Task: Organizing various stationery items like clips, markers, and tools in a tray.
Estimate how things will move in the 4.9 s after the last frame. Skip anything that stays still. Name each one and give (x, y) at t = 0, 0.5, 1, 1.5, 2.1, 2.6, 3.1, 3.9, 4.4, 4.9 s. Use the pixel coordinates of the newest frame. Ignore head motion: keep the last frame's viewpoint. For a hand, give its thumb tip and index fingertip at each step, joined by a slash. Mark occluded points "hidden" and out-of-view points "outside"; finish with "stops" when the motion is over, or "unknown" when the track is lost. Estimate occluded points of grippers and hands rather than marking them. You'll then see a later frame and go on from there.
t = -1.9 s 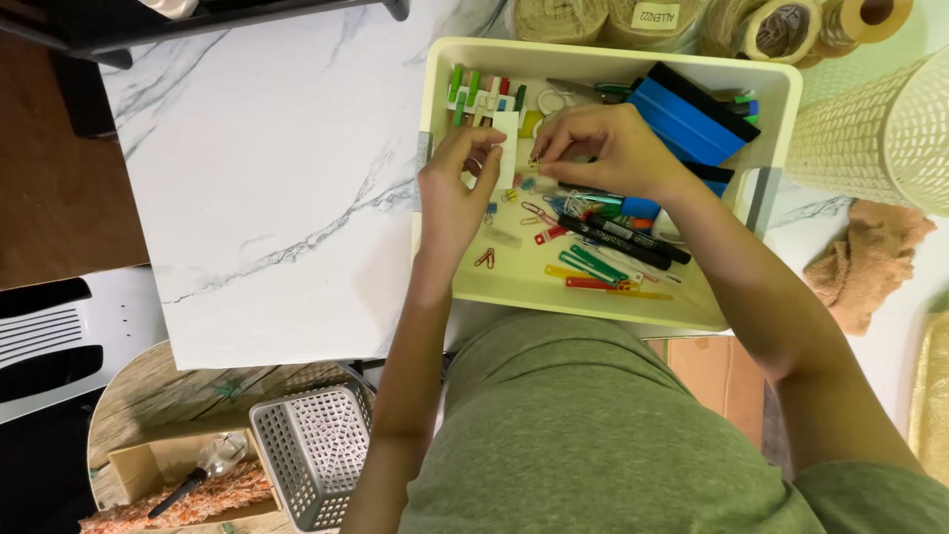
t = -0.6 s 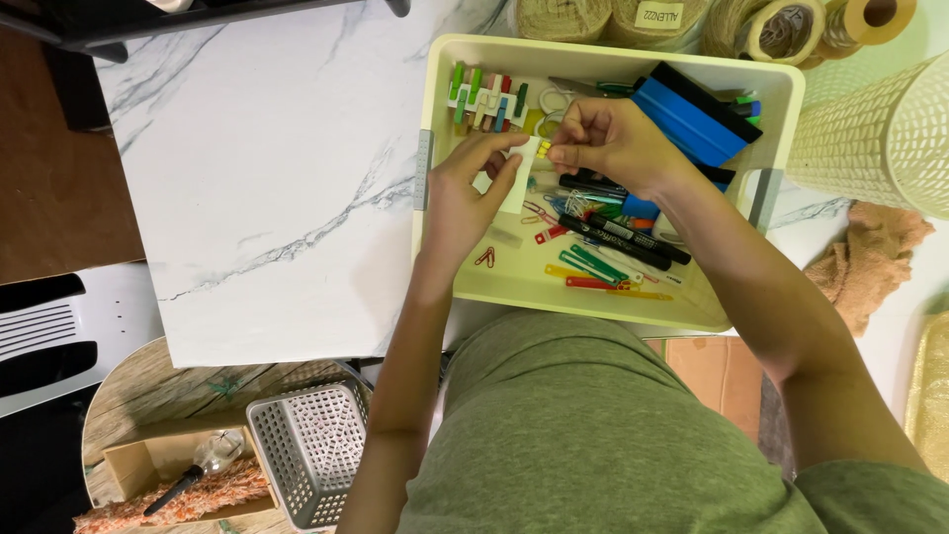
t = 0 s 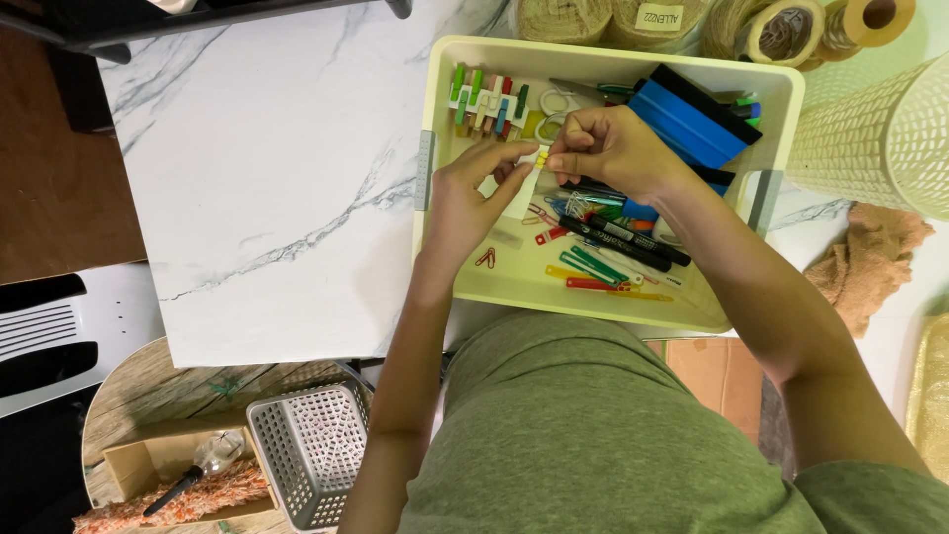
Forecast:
white paper strip: (525, 182) (523, 182) (524, 184) (525, 186) (527, 187) (529, 189) (510, 176) (495, 111) (502, 114) (518, 115)
yellow binder clip: (543, 157) (543, 156) (541, 158) (538, 157) (540, 158) (540, 160) (505, 141) (464, 130) (496, 142) (507, 145)
left hand: (527, 171)/(532, 142) (530, 172)/(527, 131) (537, 174)/(531, 129) (529, 169)/(528, 141) (532, 173)/(528, 145) (534, 174)/(529, 146) (511, 153)/(508, 133) (470, 139)/(459, 111) (500, 152)/(495, 133) (508, 157)/(500, 137)
right hand: (552, 164)/(594, 153) (554, 160)/(597, 149) (552, 163)/(587, 148) (552, 154)/(575, 143) (553, 155)/(584, 145) (553, 158)/(584, 148) (548, 138)/(543, 129) (518, 211)/(519, 205) (547, 148)/(545, 138) (548, 150)/(555, 139)

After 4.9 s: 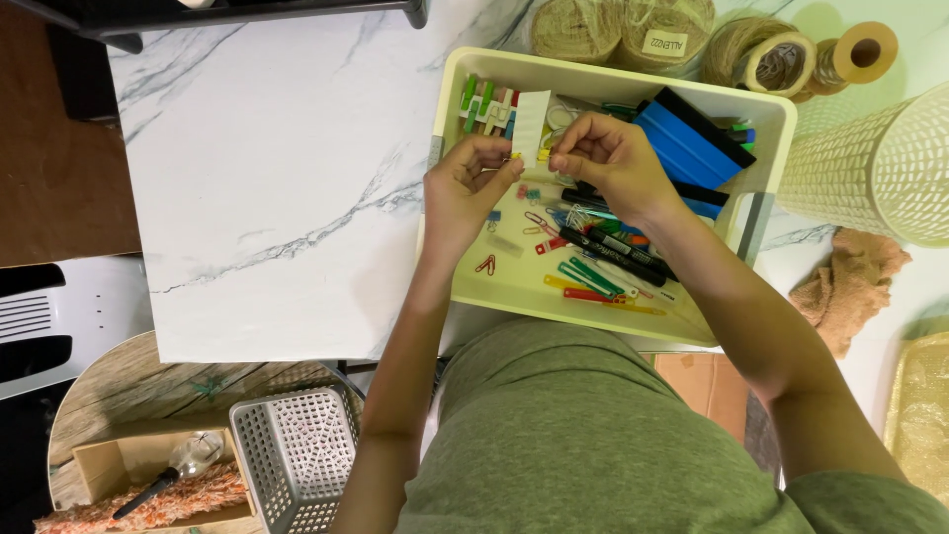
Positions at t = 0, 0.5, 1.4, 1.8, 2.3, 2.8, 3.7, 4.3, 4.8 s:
white paper strip: (529, 128) (531, 128) (537, 132) (538, 132) (539, 131) (532, 122) (495, 130) (492, 145) (494, 152)
yellow binder clip: (517, 156) (519, 159) (524, 162) (525, 163) (526, 162) (515, 153) (457, 130) stops
yellow binder clip: (544, 154) (546, 153) (541, 164) (541, 163) (542, 162) (530, 156) (463, 125) stops
left hand: (517, 167)/(511, 148) (520, 169)/(513, 151) (525, 173)/(518, 155) (525, 173)/(517, 155) (526, 174)/(519, 154) (515, 159)/(512, 143) (467, 135)/(446, 104) (467, 134)/(452, 111) (468, 136)/(453, 110)
right hand: (556, 163)/(564, 153) (559, 158)/(601, 163) (555, 167)/(605, 170) (554, 167)/(605, 170) (556, 166)/(606, 170) (548, 171)/(585, 167) (535, 197)/(529, 187) (526, 211)/(524, 204) (537, 203)/(536, 196)

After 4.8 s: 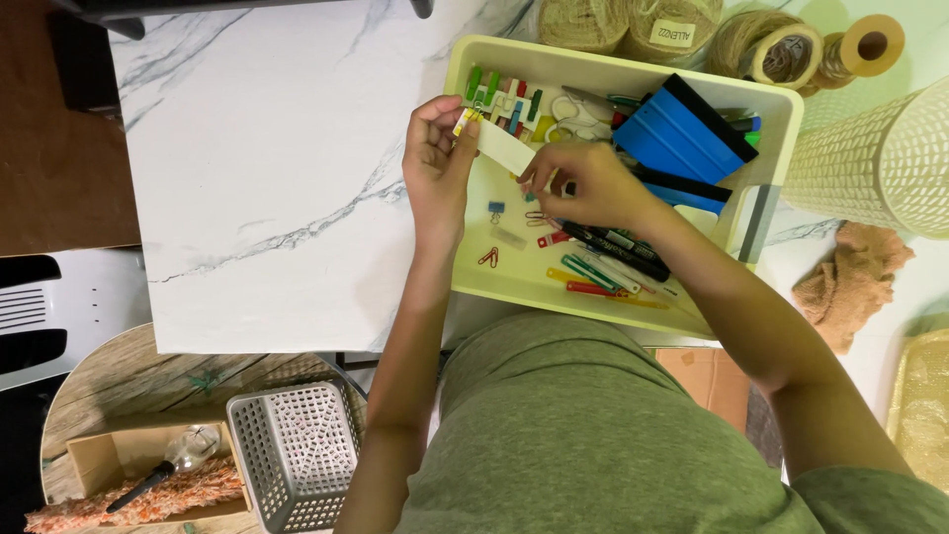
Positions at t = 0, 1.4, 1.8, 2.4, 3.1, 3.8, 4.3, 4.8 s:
white paper strip: (500, 144) (531, 166) (534, 170) (528, 167) (506, 135) (526, 159) (539, 175) (528, 164)
yellow binder clip: (461, 125) (515, 145) (518, 150) (514, 147) (466, 148) (512, 185) (512, 159) (496, 150)
yellow binder clip: (469, 114) hidden hidden hidden hidden (520, 179) (525, 151) (509, 138)
teal binder clip: (526, 188) (548, 156) (544, 163) (537, 162) (490, 131) (524, 153) (545, 168) (549, 170)
left hand: (474, 127)/(459, 100) (532, 166)/(528, 136) (537, 171)/(532, 139) (537, 172)/(527, 136) (491, 143)/(473, 95) (546, 183)/(542, 117) (531, 166)/(517, 113) (516, 158)/(497, 108)
right hand: (542, 196)/(541, 189) (560, 157)/(588, 151) (557, 164)/(591, 155) (554, 168)/(580, 155) (535, 211)/(521, 201) (540, 176)/(539, 152) (557, 165)/(555, 161) (557, 165)/(558, 162)

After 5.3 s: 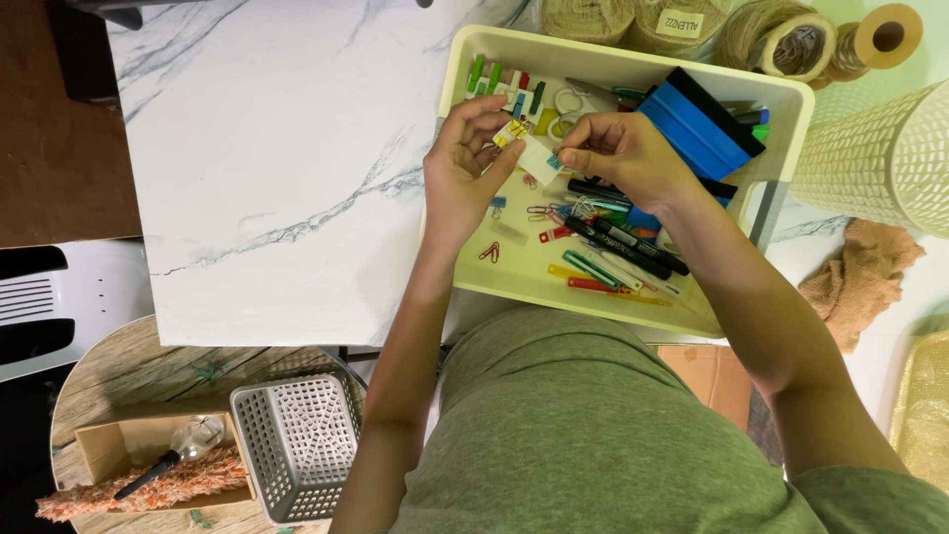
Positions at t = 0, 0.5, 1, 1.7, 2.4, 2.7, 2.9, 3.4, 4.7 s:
white paper strip: (534, 156) (536, 156) (536, 155) (525, 149) (550, 159) (505, 129) (501, 126) (509, 129) (537, 156)
yellow binder clip: (501, 139) (504, 139) (502, 139) (498, 140) (503, 156) (505, 163) (503, 160) hidden (519, 186)
yellow binder clip: (516, 129) (517, 127) (515, 128) (512, 126) (515, 154) (516, 164) (517, 163) (519, 163) (536, 188)
teal binder clip: (555, 162) (557, 162) (555, 163) (552, 161) (508, 134) (490, 123) (485, 120) (494, 123) (530, 145)
pink binder clip: (529, 181) (529, 181) (529, 181) (529, 181) hidden hidden hidden hidden (549, 146)
left hand: (521, 147)/(500, 99) (523, 148)/(504, 99) (522, 149)/(503, 101) (531, 157)/(517, 104) (544, 179)/(536, 156) (499, 132)/(493, 116) (496, 130)/(488, 115) (503, 132)/(496, 117) (533, 159)/(531, 125)
right hand: (562, 159)/(565, 157) (564, 157)/(566, 155) (563, 158)/(564, 158) (562, 158)/(558, 155) (547, 165)/(547, 151) (530, 188)/(524, 175) (542, 203)/(532, 195) (543, 202)/(529, 187) (561, 149)/(604, 145)

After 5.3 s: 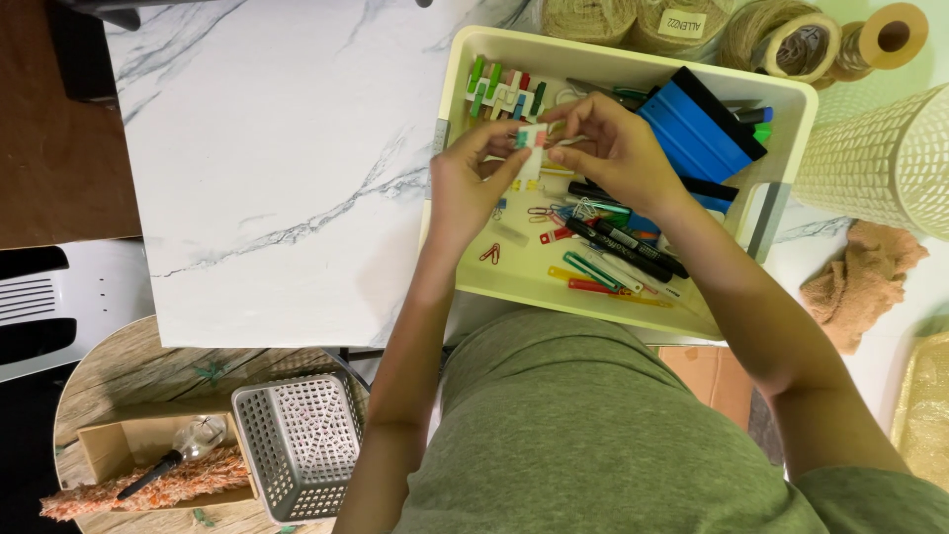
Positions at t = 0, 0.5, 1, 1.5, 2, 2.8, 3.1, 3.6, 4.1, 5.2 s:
white paper strip: (531, 154) (516, 144) (526, 148) (524, 146) (506, 126) (500, 122) (499, 124) (519, 134) (533, 140) (534, 150)
yellow binder clip: (516, 184) (506, 177) (516, 182) (517, 183) (507, 162) hidden hidden hidden hidden (527, 168)
yellow binder clip: (532, 185) (524, 174) (532, 180) (535, 179) (523, 156) (509, 152) (510, 149) hidden hidden (533, 162)
teal binder clip: (522, 139) (501, 126) (513, 132) (508, 127) (491, 107) (487, 101) (486, 100) (509, 112) hidden (520, 156)
pink binder clip: (540, 138) (521, 124) (534, 131) (530, 125) (511, 104) (508, 102) (507, 102) (527, 115) (539, 121) hidden
blue binder clip: (500, 203) (500, 203) (500, 203) (500, 203) (500, 206) (519, 180) (530, 157) (548, 141) (563, 133) (556, 151)
bunch of black markers: (627, 248) (627, 248) (621, 256) (659, 243) (650, 244) (637, 245) stops
left hand: (526, 155)/(526, 124) (511, 142)/(504, 113) (521, 147)/(515, 120) (516, 143)/(510, 116) (506, 145)/(480, 94) (500, 141)/(500, 113) (504, 146)/(497, 109) (519, 153)/(517, 122) (544, 166)/(533, 113) (544, 175)/(524, 140)
right hand: (556, 154)/(574, 137) (576, 213)/(554, 195) (596, 263)/(570, 216) (635, 223)/(602, 201) (536, 226)/(507, 215) (528, 191)/(521, 173) (541, 170)/(533, 146) (546, 155)/(544, 135) (552, 146)/(564, 126) (555, 165)/(559, 148)

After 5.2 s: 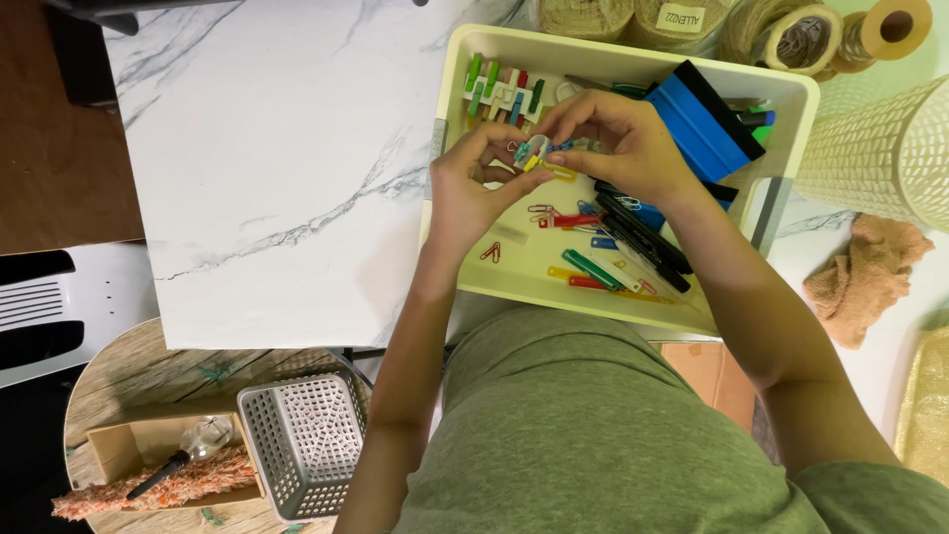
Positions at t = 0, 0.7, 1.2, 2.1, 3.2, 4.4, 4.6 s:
white paper strip: (537, 147) (534, 147) (525, 155) (543, 130) (521, 134) (536, 147) (536, 146)
yellow binder clip: (529, 165) (516, 160) (499, 155) (528, 131) (502, 139) (521, 153) (520, 154)
yellow binder clip: (535, 159) (524, 156) (506, 151) (535, 126) (509, 136) (529, 150) (529, 151)
teal binder clip: (522, 153) (515, 151) (518, 142) (523, 123) (502, 130) (521, 144) (520, 145)
blue binder clip: (559, 147) (560, 145) (547, 130) hidden (554, 123) (552, 151) (552, 150)
left hand: (547, 172)/(527, 137) (538, 161)/(529, 144) (522, 154)/(517, 147) (523, 146)/(524, 104) (513, 145)/(507, 125) (523, 162)/(517, 142) (522, 162)/(518, 143)
right hand: (558, 162)/(562, 144) (551, 159)/(566, 139) (559, 139)/(543, 115) (554, 133)/(554, 129) (563, 125)/(559, 81) (565, 157)/(594, 140) (567, 156)/(609, 138)

